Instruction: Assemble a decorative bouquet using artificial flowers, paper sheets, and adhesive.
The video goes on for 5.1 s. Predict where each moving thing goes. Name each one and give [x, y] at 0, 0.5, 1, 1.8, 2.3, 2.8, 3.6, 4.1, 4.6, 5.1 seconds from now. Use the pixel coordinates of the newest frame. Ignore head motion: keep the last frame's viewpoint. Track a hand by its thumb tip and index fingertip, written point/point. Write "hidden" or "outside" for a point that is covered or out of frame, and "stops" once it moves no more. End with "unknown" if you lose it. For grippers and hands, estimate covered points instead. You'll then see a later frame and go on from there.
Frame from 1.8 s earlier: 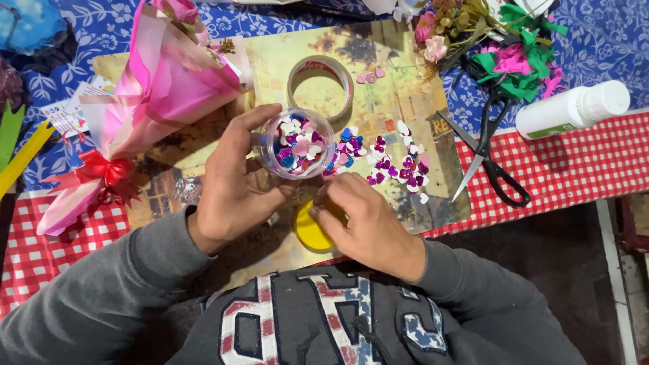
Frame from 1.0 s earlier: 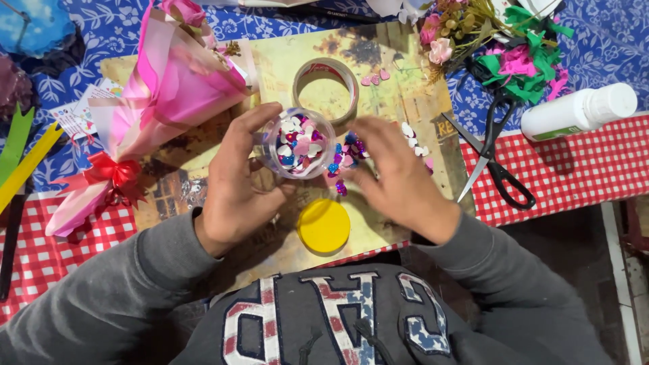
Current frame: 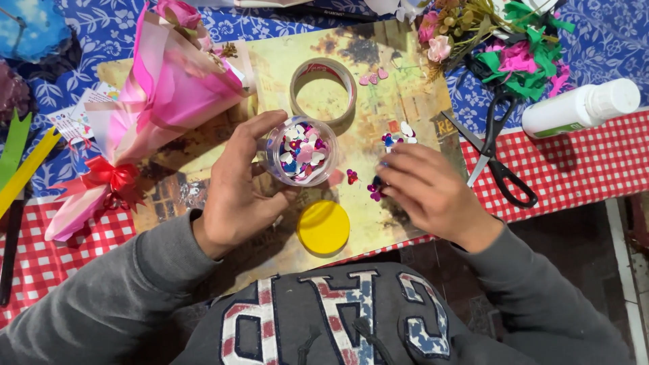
clear sequin jar: [301, 151] [299, 151] [303, 152] [301, 179] [311, 163] [310, 160] [313, 162] [312, 161] [312, 164] [307, 166]
bunch of colorful heart sequins: [385, 165] [377, 180] [369, 183] [310, 182] hidden hidden hidden hidden hidden hidden
left hand: [292, 190]/[281, 114] [294, 190]/[281, 116] [291, 189]/[283, 116] [304, 206]/[305, 138] [299, 198]/[297, 128] [299, 194]/[296, 124] [297, 196]/[296, 129] [297, 197]/[296, 128] [297, 200]/[299, 130] [299, 200]/[300, 132]
right hand: [387, 192]/[382, 167] [353, 191]/[372, 125] [371, 193]/[375, 176] [294, 162]/[306, 154] [398, 119]/[387, 129] [359, 208]/[385, 144] [345, 205]/[339, 173] [377, 222]/[346, 201] [399, 182]/[379, 171] [358, 170]/[317, 164]

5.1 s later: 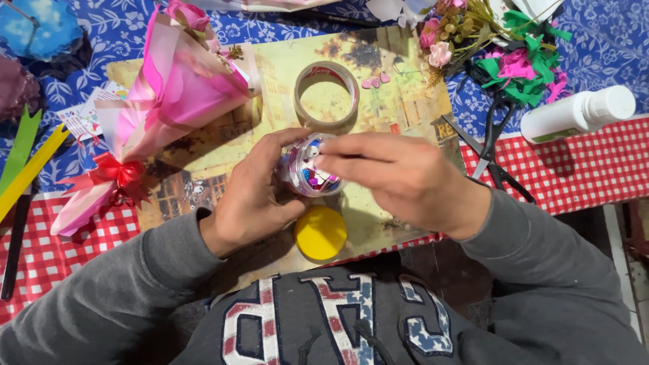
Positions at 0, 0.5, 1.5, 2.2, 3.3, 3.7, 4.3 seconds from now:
right hand: [362, 169]/[322, 163] [376, 213]/[401, 162] [380, 162]/[345, 148] [371, 220]/[363, 177] [377, 229]/[371, 185] [395, 248]/[379, 228] [435, 216]/[415, 209]

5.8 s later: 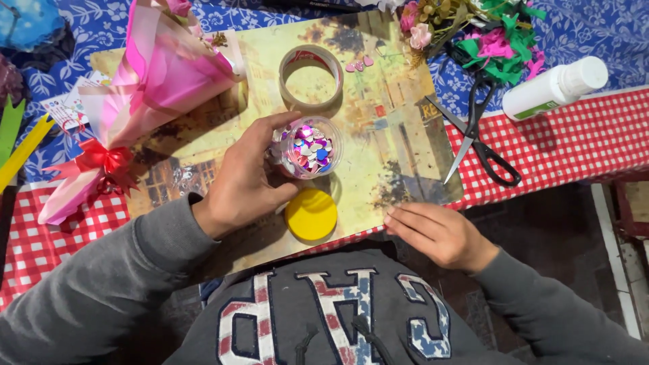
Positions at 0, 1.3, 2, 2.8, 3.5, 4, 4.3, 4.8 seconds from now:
clear sequin jar: [307, 148] [384, 143] [378, 147] [371, 150] [378, 159] [513, 139] [527, 140] [518, 140]
yellow jar lid: [311, 214] [303, 214] [316, 258] [399, 144] [396, 157] [548, 138] [562, 138] [567, 123]
pink wrapped bouquet with red bow: [146, 92] [146, 92] [146, 92] [146, 92] [146, 92] [122, 88] [145, 112] [195, 139]
left hand: [301, 183]/[295, 114] [310, 228]/[317, 157] [325, 294]/[312, 213] [314, 261]/[296, 226] [245, 219]/[226, 195] [113, 171]/[42, 124] [147, 212]/[92, 164] [235, 231]/[243, 214]
right hand: [404, 232]/[391, 217] [367, 165]/[390, 109] [329, 318]/[311, 244] [376, 155]/[381, 116] [367, 171]/[373, 138] [491, 147]/[551, 125] [498, 144]/[563, 126] [475, 161]/[508, 135]

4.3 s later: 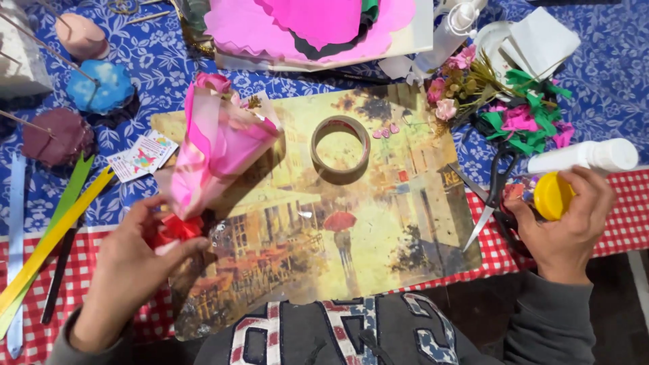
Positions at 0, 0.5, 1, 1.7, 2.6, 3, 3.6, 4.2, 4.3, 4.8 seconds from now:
clear sequin jar: [525, 196] [503, 195] stops
yellow jar lid: [555, 196] [539, 184] [551, 187] stops
pink wrapped bouquet with red bow: [210, 160] [244, 183] [263, 160] [271, 160] [267, 162] [265, 164] [263, 166] [267, 164] [262, 164] [262, 165]
left hand: [202, 241]/[166, 199] [270, 263]/[278, 248] [302, 253]/[303, 245] [251, 110]/[235, 78] [237, 92]/[242, 96] [241, 114]/[228, 104] [240, 121]/[232, 117] stops
right hand: [507, 199]/[564, 186] [482, 212]/[512, 191] [401, 224]/[417, 202] [319, 253]/[330, 219] [258, 69]/[249, 59] [242, 110]/[228, 68] [265, 69]/[245, 38] [259, 78]/[247, 56] [244, 104]/[239, 68] [248, 108]/[250, 67]

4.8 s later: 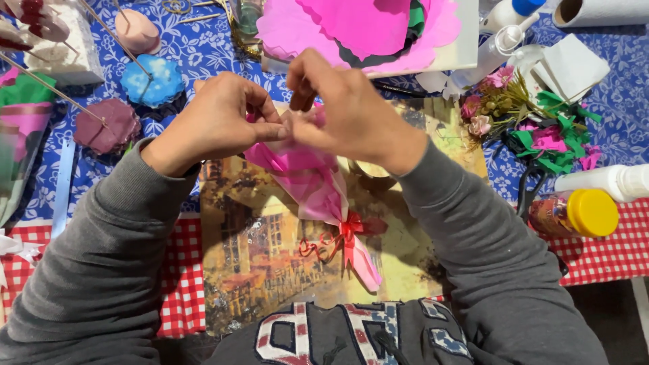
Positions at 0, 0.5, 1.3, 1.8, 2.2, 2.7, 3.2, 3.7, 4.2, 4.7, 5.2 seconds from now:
pink wrapped bouquet with red bow: [308, 174] [310, 174] [314, 173] [314, 173] [306, 150] stops
translucent glue bottle with white nozzle: [487, 56] [487, 56] [487, 56] [487, 56] [487, 56] [487, 56] [487, 56] [487, 56] [487, 56] [485, 37] [549, 39]
small pink heart sequin: [420, 138] [420, 138] [420, 138] [420, 138] [420, 138] [420, 138] [415, 132] [395, 150] [377, 165] [384, 156] [395, 150]
left hand: [281, 133]/[271, 130] [287, 131]/[281, 120] [285, 117]/[287, 117] [291, 121]/[286, 118] [281, 85]/[285, 94] [274, 84]/[269, 80] [281, 104]/[278, 98] [354, 149]/[356, 138] [355, 173]/[352, 165] [357, 165]/[353, 156] [358, 163]/[361, 152]
right hand: [290, 120]/[297, 83] [324, 73]/[328, 60] [355, 57]/[351, 47] [355, 62]/[351, 50] [476, 30]/[461, 45] [435, 126]/[432, 117] [409, 133]/[416, 126] [385, 149]/[379, 141] [370, 168]/[367, 148] [457, 45]/[517, 14] [506, 36]/outside

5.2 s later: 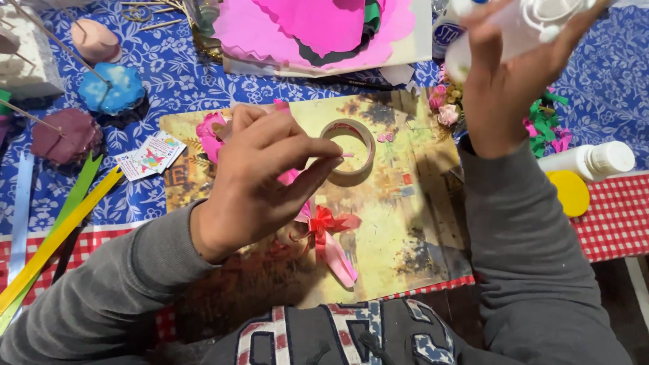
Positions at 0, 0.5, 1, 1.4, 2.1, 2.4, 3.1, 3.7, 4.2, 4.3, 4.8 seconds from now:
translucent glue bottle with white nozzle: [507, 35] [409, 150] [405, 154] [407, 152] [410, 157] [402, 153] [412, 154] [397, 169] [460, 191] [454, 171] [432, 167]
small pink heart sequin: [348, 155] [339, 180] [340, 187] [335, 185] [347, 188] [345, 195] [344, 193] [330, 186] [255, 115] [245, 106] [240, 107]
left hand: [332, 166]/[333, 155] [280, 206]/[319, 176] [301, 212]/[321, 184] [281, 223]/[320, 181] [308, 207]/[327, 187] [310, 210]/[324, 192] [322, 211]/[326, 188] [277, 226]/[315, 185] [274, 133]/[261, 131] [244, 119]/[237, 117] [242, 119]/[234, 119]
right hand: [469, 34]/outside [361, 178]/[391, 116] [363, 160]/[403, 142] [365, 156]/[409, 147] [381, 198]/[382, 137] [371, 181]/[385, 133] [384, 154]/[404, 145] [375, 179]/[386, 140] [470, 244]/[422, 202] [458, 221]/[417, 189] [422, 212]/[393, 181]

